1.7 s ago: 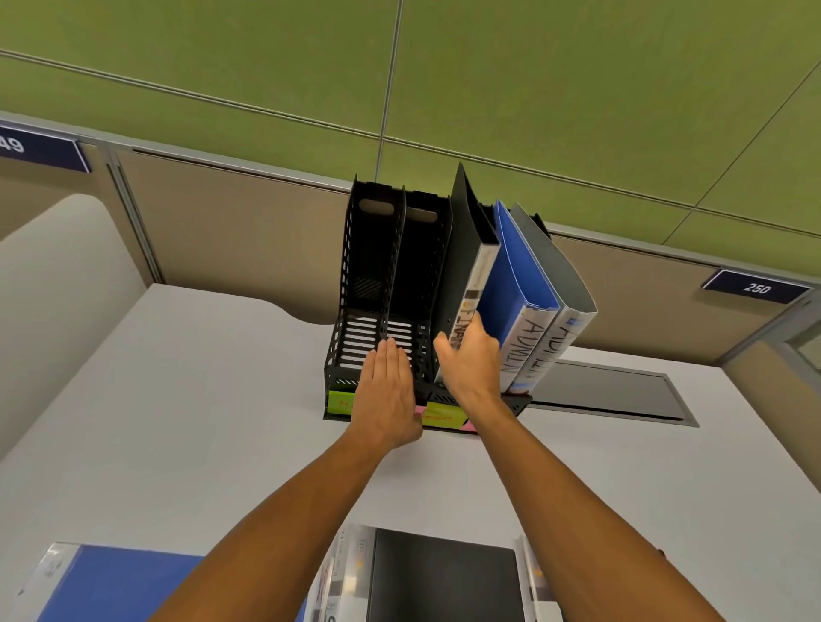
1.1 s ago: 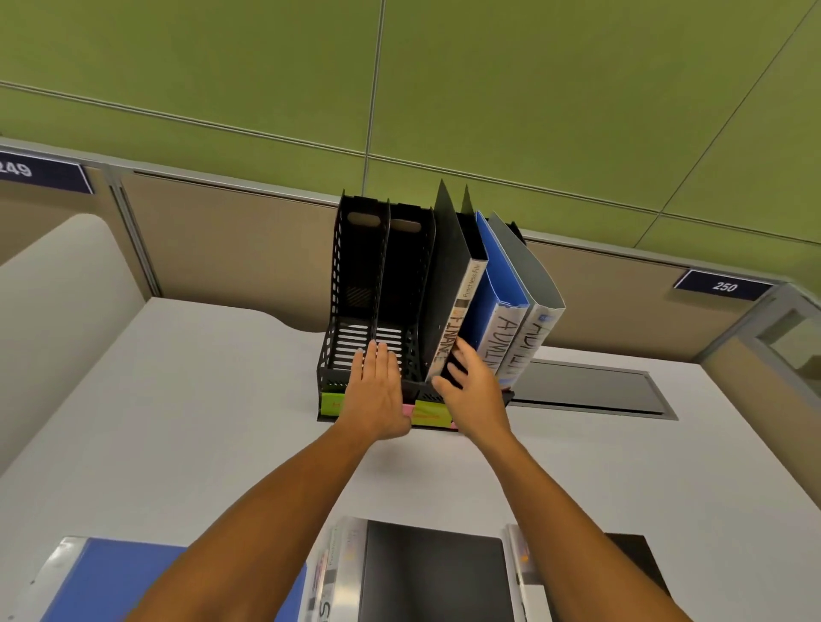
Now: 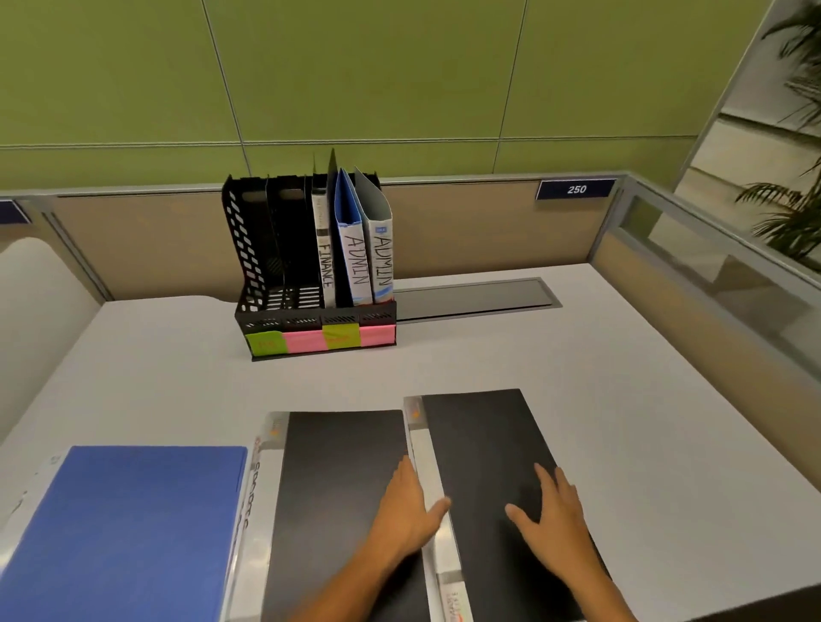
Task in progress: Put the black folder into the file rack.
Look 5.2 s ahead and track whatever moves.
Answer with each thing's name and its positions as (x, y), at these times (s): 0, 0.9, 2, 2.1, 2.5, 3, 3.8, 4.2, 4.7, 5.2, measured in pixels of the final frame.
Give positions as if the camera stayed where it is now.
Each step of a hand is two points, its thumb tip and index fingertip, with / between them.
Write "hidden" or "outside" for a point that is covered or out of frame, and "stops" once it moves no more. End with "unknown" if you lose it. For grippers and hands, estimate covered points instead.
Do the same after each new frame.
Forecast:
black FINANCE folder: (494, 500) (522, 475) (422, 278) (403, 266) (324, 254) (305, 217) (304, 191) (307, 168) (321, 218) (333, 235)
left hand: (454, 501)/(426, 459) (491, 462)/(473, 437) (441, 386)/(414, 327) (426, 382)/(399, 322) (314, 325)/(318, 299) (298, 312)/(289, 294) (303, 343)/(289, 301) (305, 344)/(289, 302) (302, 349)/(288, 301) (293, 383)/(276, 347)
right hand: (502, 504)/(537, 465) (519, 512)/(534, 473) (414, 323)/(419, 306) (392, 321)/(409, 294) (357, 299)/(361, 289) (338, 262)/(344, 251) (320, 233)/(325, 209) (320, 226)/(335, 203) (328, 283)/(327, 267) (337, 333)/(347, 307)

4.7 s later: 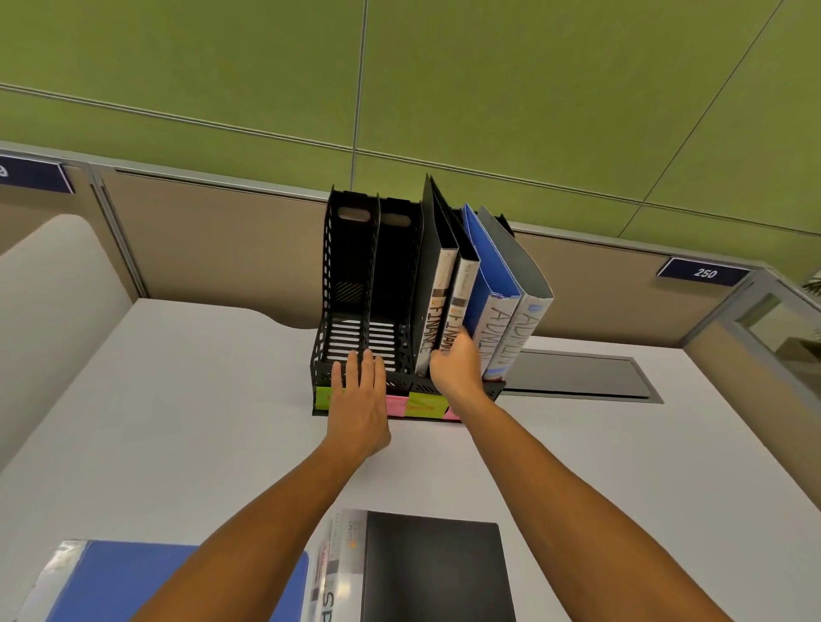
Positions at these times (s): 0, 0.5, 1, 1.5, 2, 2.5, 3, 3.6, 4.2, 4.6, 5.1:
black SPORTS folder: (427, 571) (427, 571) (427, 571) outside outside (438, 598) (451, 377) (479, 237) (450, 221) (434, 216) (400, 265)
left hand: (383, 419)/(376, 356) (377, 475)/(358, 418) outside/(325, 600) outside outside outside outside/(406, 545) (426, 372)/(405, 300) (368, 378)/(332, 339) (365, 378)/(331, 337) (363, 396)/(333, 339)
right hand: (434, 347)/(435, 326) (448, 425)/(460, 388) outside/(458, 588) outside outside outside (441, 588)/(445, 525) (435, 296)/(446, 282) (416, 274)/(429, 250) (403, 270)/(409, 256) (371, 329)/(381, 323)

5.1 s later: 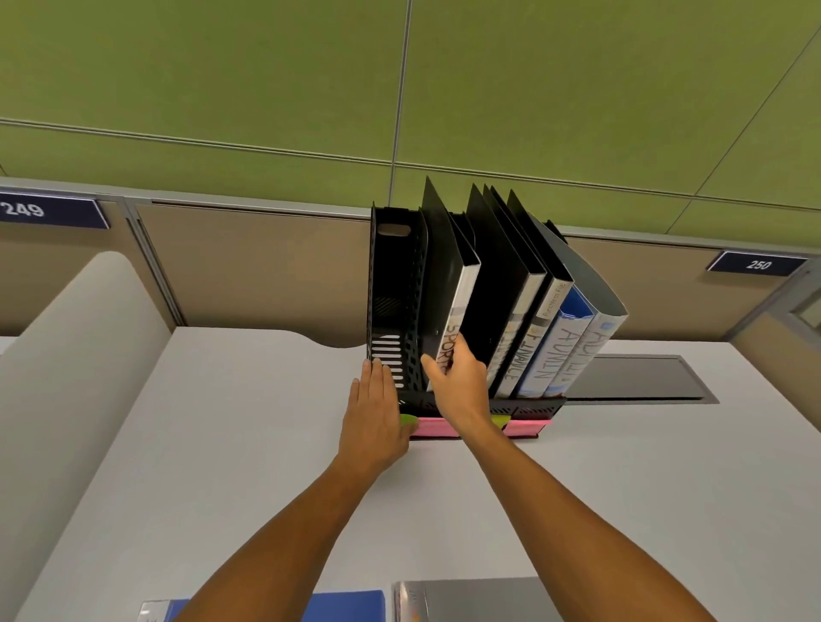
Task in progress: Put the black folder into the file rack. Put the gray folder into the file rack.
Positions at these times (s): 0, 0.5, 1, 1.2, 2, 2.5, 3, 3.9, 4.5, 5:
gray SPORTS folder: (475, 601) (475, 601) (475, 601) (475, 601) outside outside (571, 573) (574, 356) (517, 255) (492, 263)
left hand: (419, 420)/(384, 363) (413, 425)/(383, 355) outside/(354, 563) outside outside outside outside (475, 477)/(466, 412) (397, 443)/(402, 382) (398, 446)/(402, 383)
right hand: (427, 354)/(436, 346) (443, 410)/(458, 354) (506, 570)/(516, 503) outside/(527, 590) outside outside outside (606, 438)/(603, 447) (503, 311)/(501, 315) (468, 311)/(475, 324)

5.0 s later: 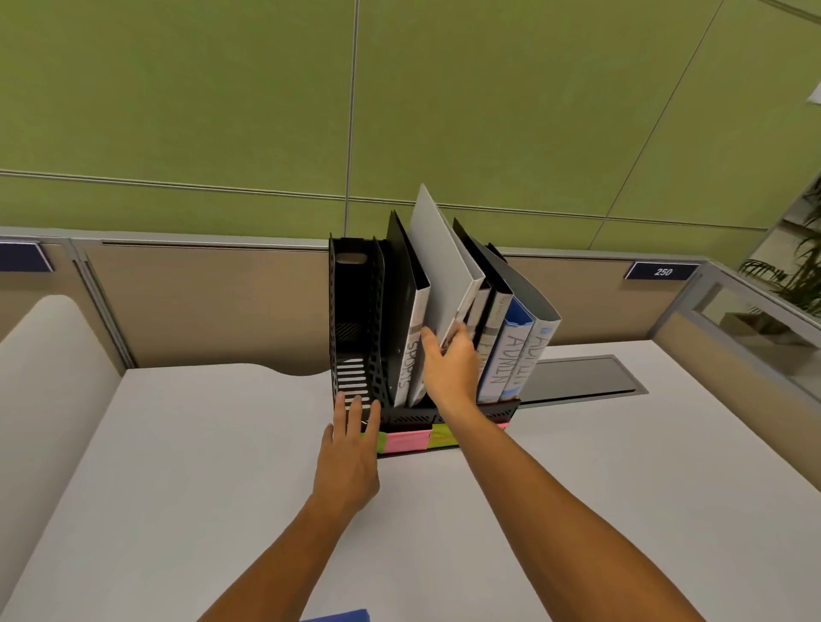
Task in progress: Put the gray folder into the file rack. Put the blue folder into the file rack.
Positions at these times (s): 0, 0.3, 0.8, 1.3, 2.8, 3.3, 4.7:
gray SPORTS folder: (444, 282) (434, 301) (434, 330) stops
blue HR folder: (344, 617) (344, 617) (344, 617) (344, 617) (344, 617) outside (453, 499)
left hand: (370, 464)/(370, 402) (372, 465)/(371, 399) (370, 469)/(371, 400) (387, 508)/(363, 444) outside outside outside
right hand: (426, 327)/(434, 338) (419, 354)/(425, 349) (419, 406)/(428, 377) (435, 513)/(435, 472) outside outside outside/(488, 520)

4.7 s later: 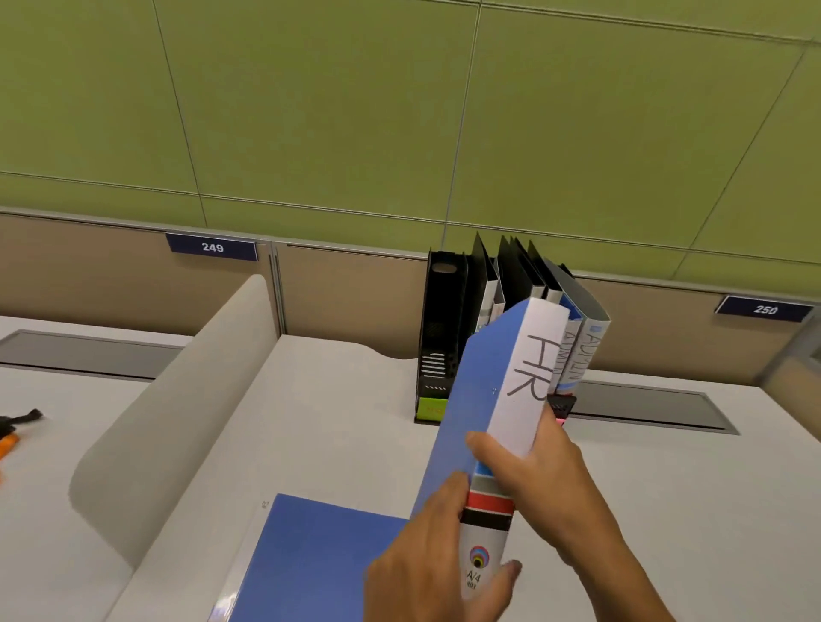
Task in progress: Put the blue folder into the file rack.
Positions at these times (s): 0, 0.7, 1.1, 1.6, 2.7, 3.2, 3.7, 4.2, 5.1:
blue HR folder: (494, 430) (536, 355) (506, 311) (479, 288) (459, 297) (468, 288) (472, 288) (482, 285) (448, 300)
left hand: (527, 602)/(464, 489) (426, 368)/(421, 355) (420, 365)/(422, 366) (423, 371)/(422, 367) (425, 378)/(423, 375) (419, 377)/(432, 377) (421, 376)/(427, 367) (420, 374)/(422, 363) (420, 375)/(417, 366)
right hand: (475, 437)/(499, 392) (482, 349)/(523, 322) (461, 310)/(491, 289) (443, 301)/(471, 279) (424, 322)/(455, 302) (435, 312)/(466, 292) (442, 311)/(471, 296) (452, 316)/(491, 302) (428, 333)/(453, 319)

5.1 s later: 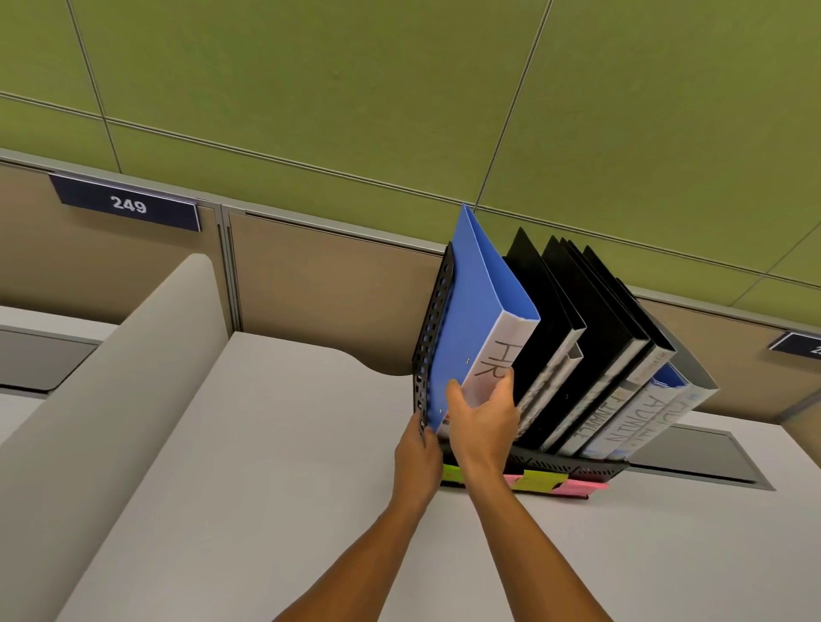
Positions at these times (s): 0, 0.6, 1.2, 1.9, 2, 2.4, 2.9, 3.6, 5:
blue HR folder: (477, 323) (464, 346) (466, 358) stops
blue HR folder: outside outside outside outside outside outside outside (344, 612) (524, 527)
left hand: (429, 423)/(422, 404) (438, 427)/(436, 410) (442, 547)/(433, 507) outside outside outside outside outside outside/(676, 621)
right hand: (453, 377)/(488, 358) (441, 432)/(472, 391) (458, 590)/(486, 521) outside outside outside outside outside outside/(730, 607)

